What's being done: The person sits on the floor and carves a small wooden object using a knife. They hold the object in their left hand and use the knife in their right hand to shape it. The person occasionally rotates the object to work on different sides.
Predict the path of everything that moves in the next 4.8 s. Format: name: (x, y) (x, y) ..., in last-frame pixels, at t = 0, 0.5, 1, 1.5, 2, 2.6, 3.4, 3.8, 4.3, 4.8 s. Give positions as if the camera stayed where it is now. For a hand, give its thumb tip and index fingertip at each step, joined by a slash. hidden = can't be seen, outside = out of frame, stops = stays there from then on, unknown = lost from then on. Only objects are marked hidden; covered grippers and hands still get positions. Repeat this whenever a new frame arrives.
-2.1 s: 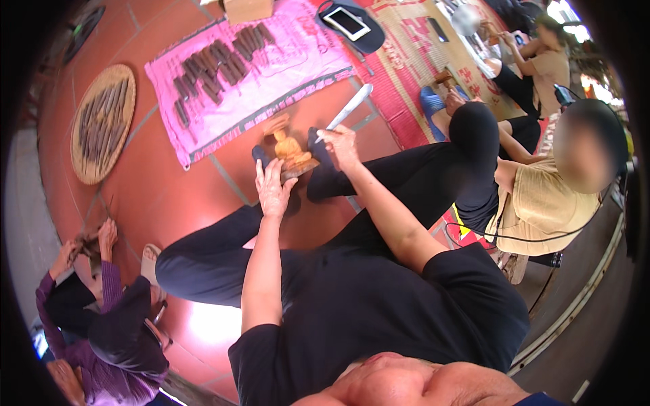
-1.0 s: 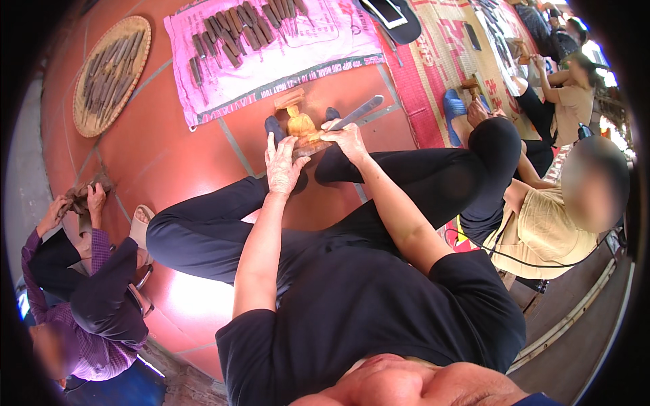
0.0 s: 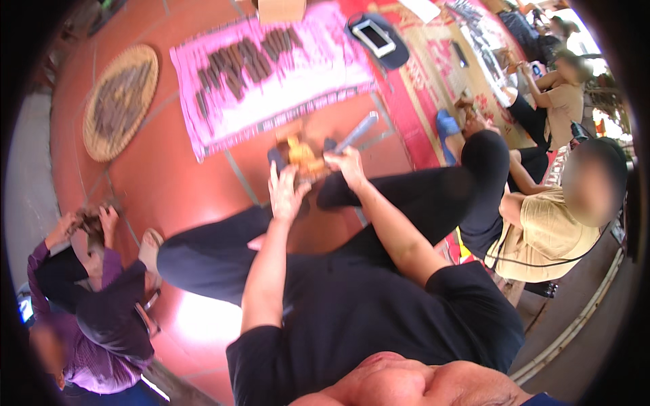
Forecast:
long metal carving knife: (352, 136) (360, 139) (354, 138) (345, 137) (353, 135) (339, 131) (345, 134) (343, 132) (351, 134) (351, 132)

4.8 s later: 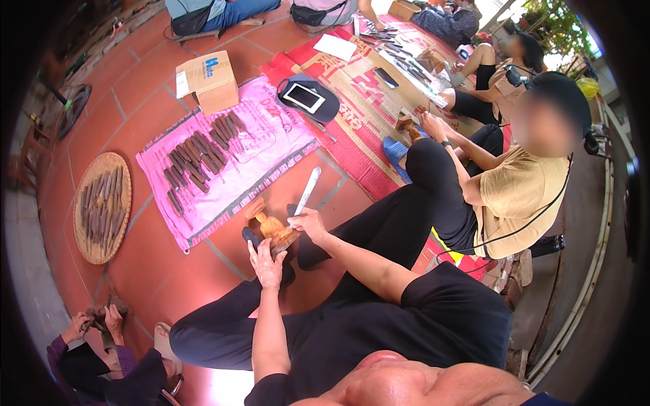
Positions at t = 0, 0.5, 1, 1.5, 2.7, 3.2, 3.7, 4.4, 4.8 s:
long metal carving knife: (306, 194) (302, 197) (305, 195) (307, 194) (297, 188) (281, 195) (283, 191) (277, 194) (275, 194)

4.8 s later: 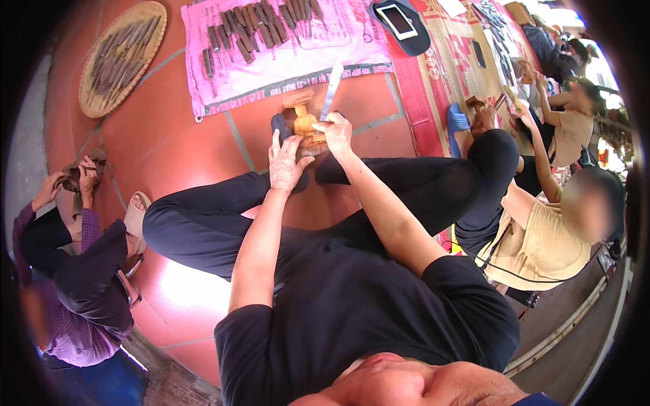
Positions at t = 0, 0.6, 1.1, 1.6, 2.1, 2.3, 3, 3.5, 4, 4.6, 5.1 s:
long metal carving knife: (331, 92) (330, 96) (324, 93) (332, 97) (322, 94) (328, 92) (311, 94) (326, 89) (346, 87) (365, 116) (369, 118)
right hand: (318, 124)/(324, 126) (318, 127)/(324, 128) (317, 122)/(325, 126) (318, 124)/(326, 128) (314, 125)/(322, 129) (317, 119)/(324, 122) (312, 123)/(319, 122) (315, 119)/(320, 119) (325, 115)/(329, 119) (331, 126)/(336, 131) (335, 127)/(337, 130)

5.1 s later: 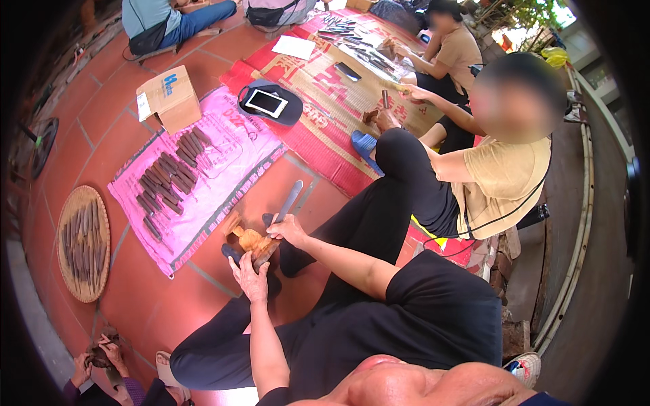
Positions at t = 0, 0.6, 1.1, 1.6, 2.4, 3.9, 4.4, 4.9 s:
small wooden Buddha statue: (250, 241) (249, 241) (249, 241) (250, 239) (252, 229) (236, 250) (237, 253) (247, 255)
long metal carving knife: (287, 205) (276, 210) (284, 204) (285, 198) (293, 193) (287, 193) (302, 172) (301, 173)
right hand: (268, 231)/(271, 231) (266, 236)/(269, 235) (268, 228)/(270, 226) (272, 220)/(274, 219) (276, 211)/(280, 211) (273, 209)/(274, 209) (285, 190)/(283, 188) (283, 194)/(280, 191)

